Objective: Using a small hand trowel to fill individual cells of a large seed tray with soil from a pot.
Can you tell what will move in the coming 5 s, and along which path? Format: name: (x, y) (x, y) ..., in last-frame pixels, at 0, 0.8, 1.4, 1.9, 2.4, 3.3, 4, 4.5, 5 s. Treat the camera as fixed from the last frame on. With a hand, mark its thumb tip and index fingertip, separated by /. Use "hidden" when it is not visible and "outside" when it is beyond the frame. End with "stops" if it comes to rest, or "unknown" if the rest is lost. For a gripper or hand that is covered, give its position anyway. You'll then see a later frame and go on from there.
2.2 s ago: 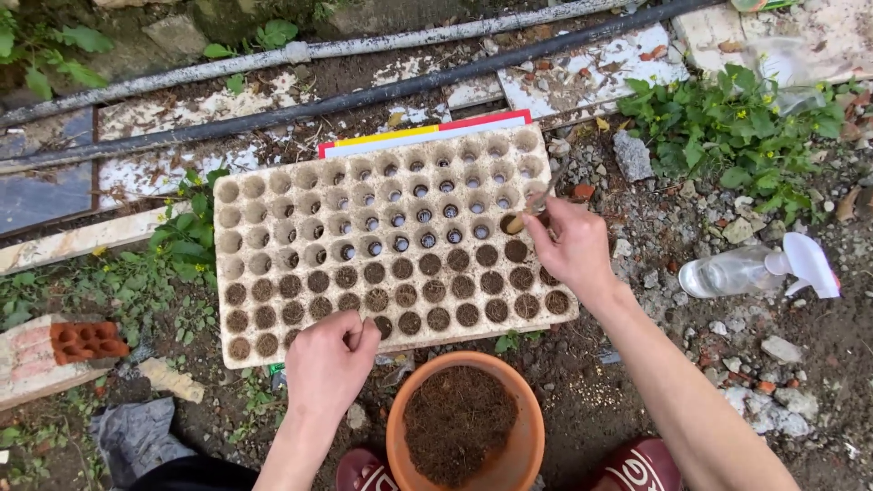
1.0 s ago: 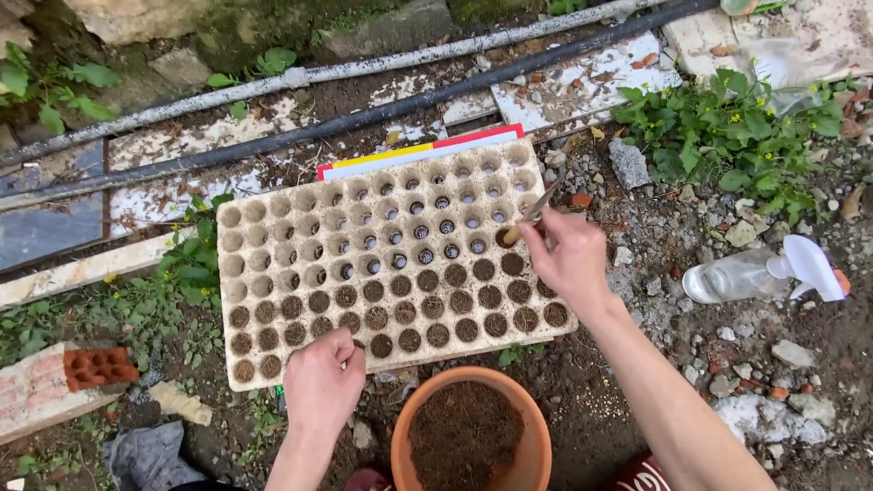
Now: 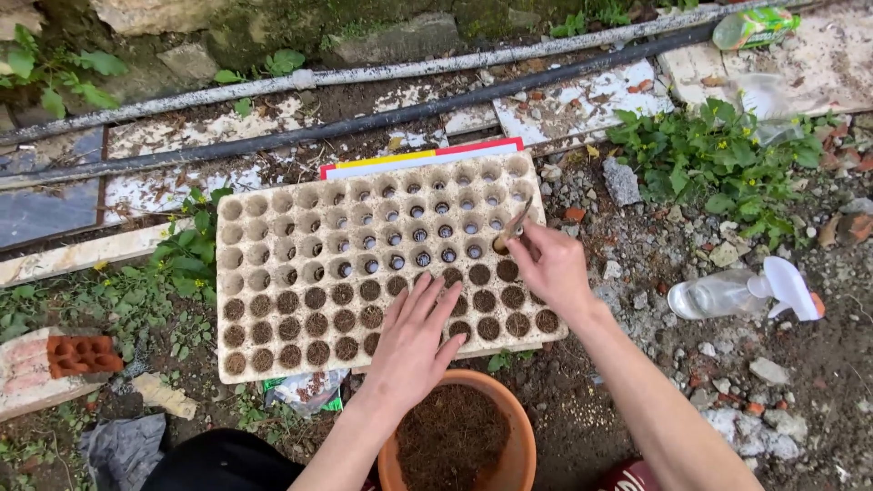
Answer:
small hand trowel with wooden handle: (516, 228) (520, 228) (525, 235) (515, 234) (522, 229) (527, 218) (532, 239) (612, 266) outside
left hand: (461, 334)/(457, 282) (447, 350)/(450, 312) (436, 350)/(437, 310) (433, 347)/(434, 308) (433, 343)/(432, 305) (435, 346)/(432, 305) (431, 343)/(429, 300) (398, 361)/(379, 382) outside
right hand: (515, 238)/(511, 234) (513, 231)/(543, 257) (510, 234)/(517, 249) (504, 238)/(523, 260) (511, 232)/(538, 262) (518, 223)/(528, 241) (526, 247)/(528, 251) (618, 258)/(607, 257) outside

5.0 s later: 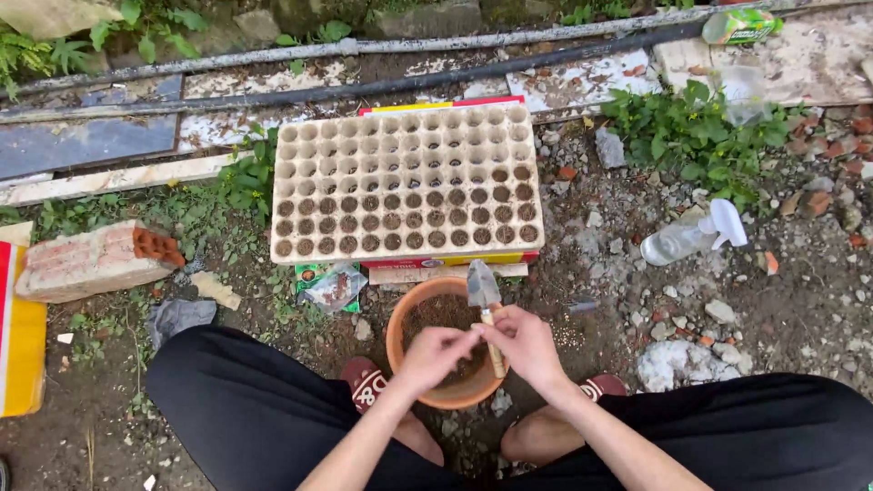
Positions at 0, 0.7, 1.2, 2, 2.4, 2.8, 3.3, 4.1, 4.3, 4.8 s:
small hand trowel with wooden handle: (487, 314) (472, 319) (462, 335) (478, 327) (475, 329) (475, 328) (472, 325) (471, 329) (470, 327) (476, 317)
left hand: (475, 335)/(472, 351) (466, 347)/(464, 353) (390, 316)/(374, 311) (397, 322)/(392, 320) stops
right hand: (477, 333)/(489, 328) (480, 346)/(470, 321) (459, 338)/(458, 343) (476, 328)/(476, 323) (477, 328)/(475, 325) (478, 321)/(477, 322) (477, 316)/(476, 320) (478, 315)/(477, 323) (480, 307)/(478, 329) (480, 313)/(477, 313)

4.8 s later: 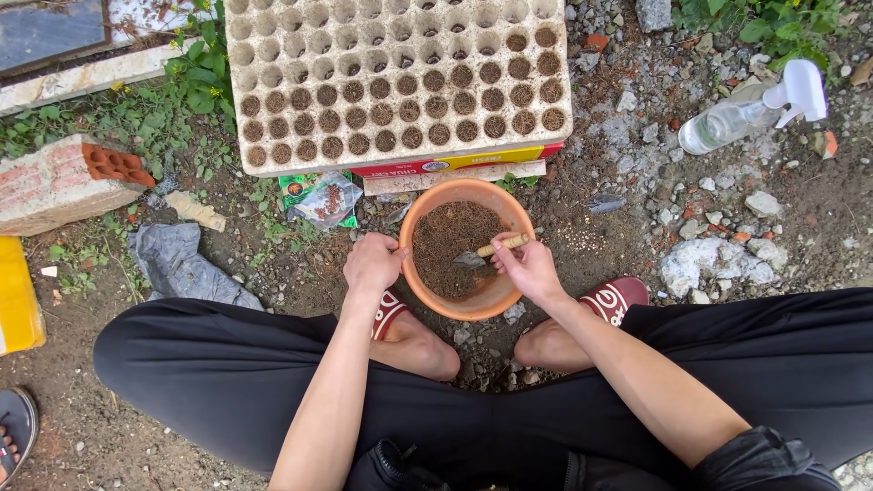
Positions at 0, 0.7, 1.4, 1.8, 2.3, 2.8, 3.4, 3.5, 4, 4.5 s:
small hand trowel with wooden handle: (491, 250) (486, 264) (490, 263) (486, 263) (500, 252) (559, 125) (581, 5) outside outside outside
left hand: (403, 253)/(397, 249) (404, 252)/(396, 248) (405, 252)/(398, 248) (404, 253)/(396, 249) (400, 254)/(394, 252) (406, 212)/(378, 198) (502, 27)/(502, 1) (509, 30)/(505, 5) (516, 41)/(508, 18) (507, 13)/outside
right hand: (496, 245)/(493, 245) (488, 249)/(488, 270) (495, 250)/(493, 257) (489, 250)/(488, 254) (515, 228)/(509, 255) (601, 107)/(585, 125) outside/(597, 15) outside outside outside

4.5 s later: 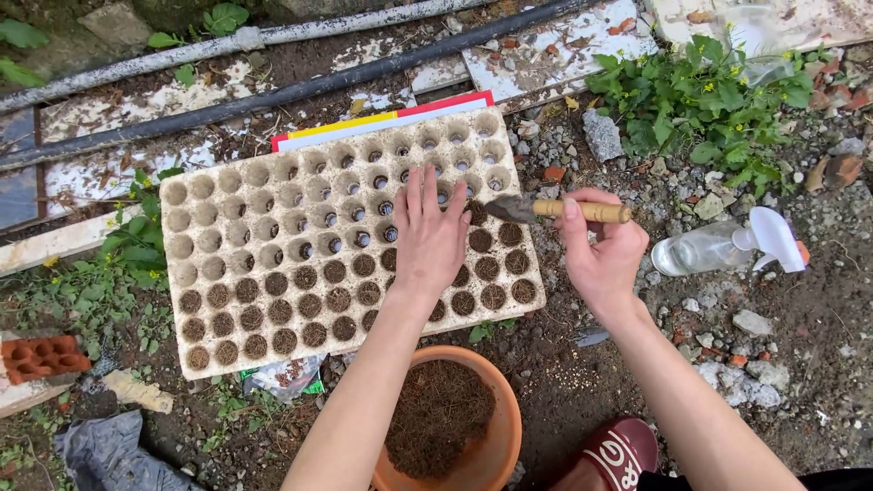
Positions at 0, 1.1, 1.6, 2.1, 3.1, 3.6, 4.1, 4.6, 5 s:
small hand trowel with wooden handle: (551, 209) (529, 221) (562, 214) (551, 208) (539, 230) (582, 244) (474, 425) (459, 427) (456, 433)
left hand: (465, 213)/(462, 184) (494, 246)/(463, 216) (514, 244)/(471, 197) (319, 410)/(288, 456) (321, 413)/(318, 393) (316, 415)/(322, 434) (316, 400)/(310, 389) (320, 398)/(311, 383) (323, 400)/(313, 382)
right hand: (574, 199)/(569, 196) (536, 229)/(533, 215) (591, 207)/(581, 204) (564, 199)/(564, 213) (554, 222)/(555, 224) (626, 230)/(613, 266) (477, 432)/(473, 420) (456, 425)/(455, 422) (460, 435)/(453, 428)

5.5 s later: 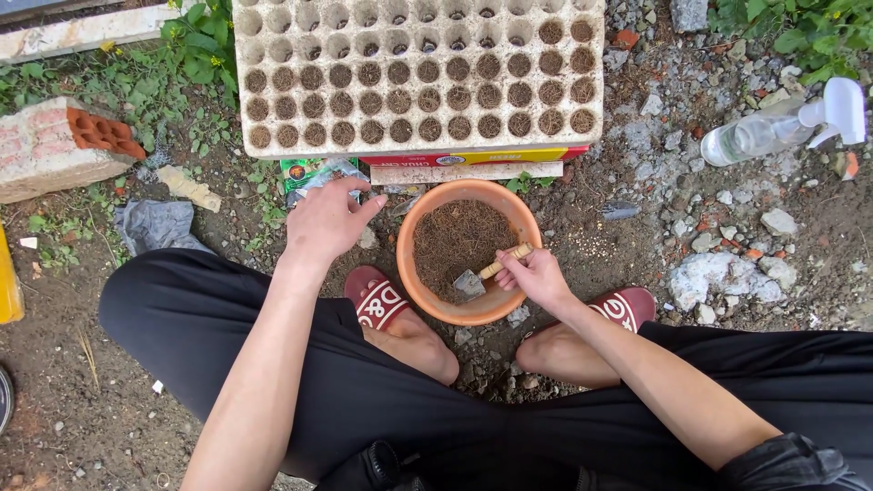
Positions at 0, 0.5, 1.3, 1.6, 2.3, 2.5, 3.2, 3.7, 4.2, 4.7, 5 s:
small hand trowel with wooden handle: (491, 270) (496, 258) (618, 33) (614, 23) (612, 24) (590, 38) (617, 31) (626, 32) (612, 29) (608, 115) (499, 237)
left hand: (376, 202)/(365, 193) (377, 201)/(368, 192) (395, 178)/(383, 169) (401, 173)/(390, 163) (404, 177)/(391, 167) (404, 178)/(390, 168) (403, 179)/(391, 168) (403, 177)/(391, 168) (406, 181)/(394, 171) (398, 146)/(381, 173) (376, 154)/(376, 161)
right hand: (500, 255)/(497, 261) (517, 238)/(507, 247) (660, 29)/(641, 33) (653, 11)/(642, 12) (619, 30)/(619, 13) (594, 51)/(598, 25) (662, 17)/(639, 31) (665, 25)/(651, 23) (643, 15)/(631, 22) (644, 85)/(631, 106) (504, 236)/(497, 236)

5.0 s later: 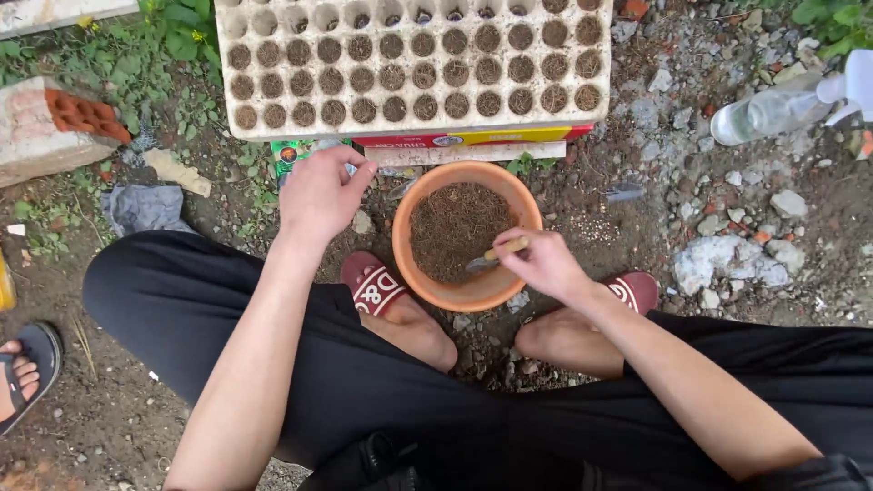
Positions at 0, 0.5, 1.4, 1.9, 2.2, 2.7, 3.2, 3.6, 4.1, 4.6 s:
small hand trowel with wooden handle: (496, 252) (491, 257) (514, 232) (514, 248) (500, 251) (510, 254) (505, 253) (502, 258) stops
right hand: (502, 252)/(495, 250) (496, 249)/(494, 251) (526, 220)/(521, 219) (517, 249)/(511, 244) (504, 253)/(499, 248) (507, 255)/(498, 252) (510, 257)/(499, 248) (499, 260)/(495, 251) (512, 242)/(504, 249) (500, 265)/(489, 256)

